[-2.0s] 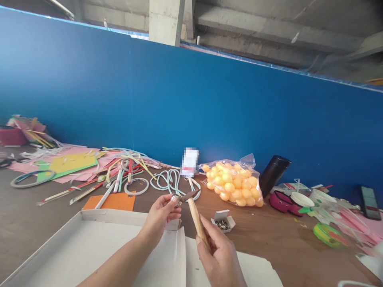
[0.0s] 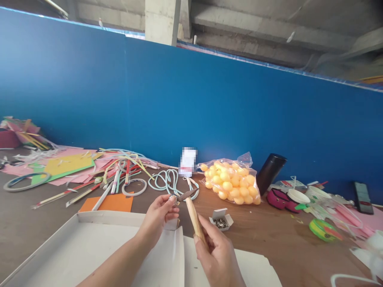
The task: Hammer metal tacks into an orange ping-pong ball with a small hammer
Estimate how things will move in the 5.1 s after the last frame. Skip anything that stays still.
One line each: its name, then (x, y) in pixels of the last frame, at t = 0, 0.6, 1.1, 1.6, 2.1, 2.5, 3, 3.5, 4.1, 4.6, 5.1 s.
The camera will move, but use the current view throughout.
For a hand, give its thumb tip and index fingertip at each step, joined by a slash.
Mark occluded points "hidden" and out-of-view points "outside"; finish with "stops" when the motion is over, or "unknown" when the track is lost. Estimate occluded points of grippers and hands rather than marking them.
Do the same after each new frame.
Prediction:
small wooden-handled hammer: (195, 219) (201, 215) (196, 219) (201, 217) (198, 229) (194, 236) stops
tack-studded orange ping-pong ball: (174, 200) (176, 199) (176, 200) (174, 200) (175, 200) (177, 202) (179, 204) stops
right hand: (198, 233)/(199, 213) (203, 231)/(203, 211) (200, 235)/(199, 214) (204, 233)/(203, 212) (202, 243)/(197, 225) (207, 235)/(203, 224) (227, 220)/(223, 222) (221, 220)/(218, 224) (224, 219)/(219, 219) (224, 221)/(221, 224) (225, 222)/(223, 225)

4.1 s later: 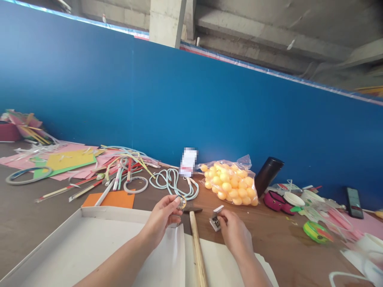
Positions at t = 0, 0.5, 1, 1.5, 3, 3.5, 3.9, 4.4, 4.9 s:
metal tack: hidden hidden hidden hidden (222, 212) (219, 211) (204, 212) (188, 211) (190, 210)
right hand: (222, 218)/(218, 218) (222, 220)/(220, 223) (223, 221)/(221, 224) (223, 220)/(221, 223) (223, 211)/(223, 213) (220, 211)/(218, 215) (206, 214)/(207, 219) (192, 210)/(192, 211) (194, 211)/(193, 210)

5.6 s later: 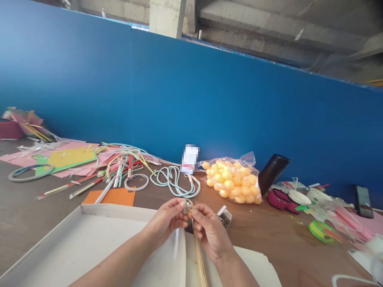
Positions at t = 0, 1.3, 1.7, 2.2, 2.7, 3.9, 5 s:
tack-studded orange ping-pong ball: (187, 207) (188, 207) (187, 208) (187, 207) (187, 207) (188, 213) (179, 197)
left hand: (185, 204)/(188, 205) (187, 203)/(188, 207) (186, 204)/(188, 207) (187, 203)/(188, 207) (187, 204)/(188, 206) (188, 209)/(190, 210) (177, 195)/(178, 194)
right hand: (194, 210)/(194, 213) (194, 209)/(195, 214) (195, 209)/(195, 214) (195, 209)/(195, 214) (194, 209)/(195, 214) (192, 212)/(192, 207) (200, 240)/(196, 223)

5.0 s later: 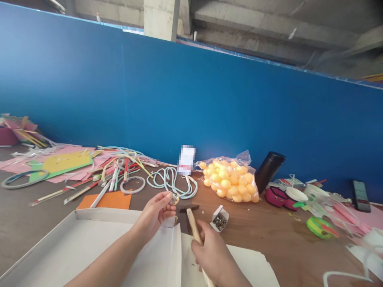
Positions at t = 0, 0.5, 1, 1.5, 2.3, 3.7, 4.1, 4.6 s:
small wooden-handled hammer: (194, 229) (196, 207) (194, 208) (188, 215) (188, 215) (191, 214) (188, 217) (192, 212)
right hand: (196, 241)/(192, 223) (199, 236)/(202, 206) (203, 240)/(199, 205) (199, 243)/(193, 208) (199, 245)/(194, 209) (200, 243)/(194, 210) (200, 245)/(193, 211) (201, 243)/(196, 210)

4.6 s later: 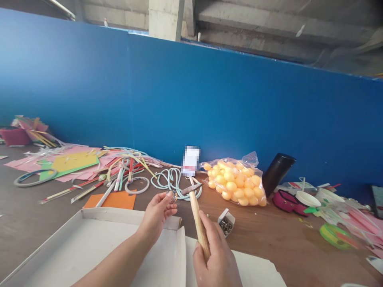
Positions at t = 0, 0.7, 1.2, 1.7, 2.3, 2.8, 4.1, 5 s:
small wooden-handled hammer: (196, 215) (195, 216) (191, 219) (192, 219) (196, 213) (191, 218) (194, 226) (188, 235)
right hand: (206, 248)/(200, 213) (205, 249)/(199, 214) (204, 252)/(196, 215) (204, 250)/(198, 214) (206, 245)/(202, 213) (204, 248)/(196, 215) (205, 251)/(196, 222) (223, 218)/(217, 213)

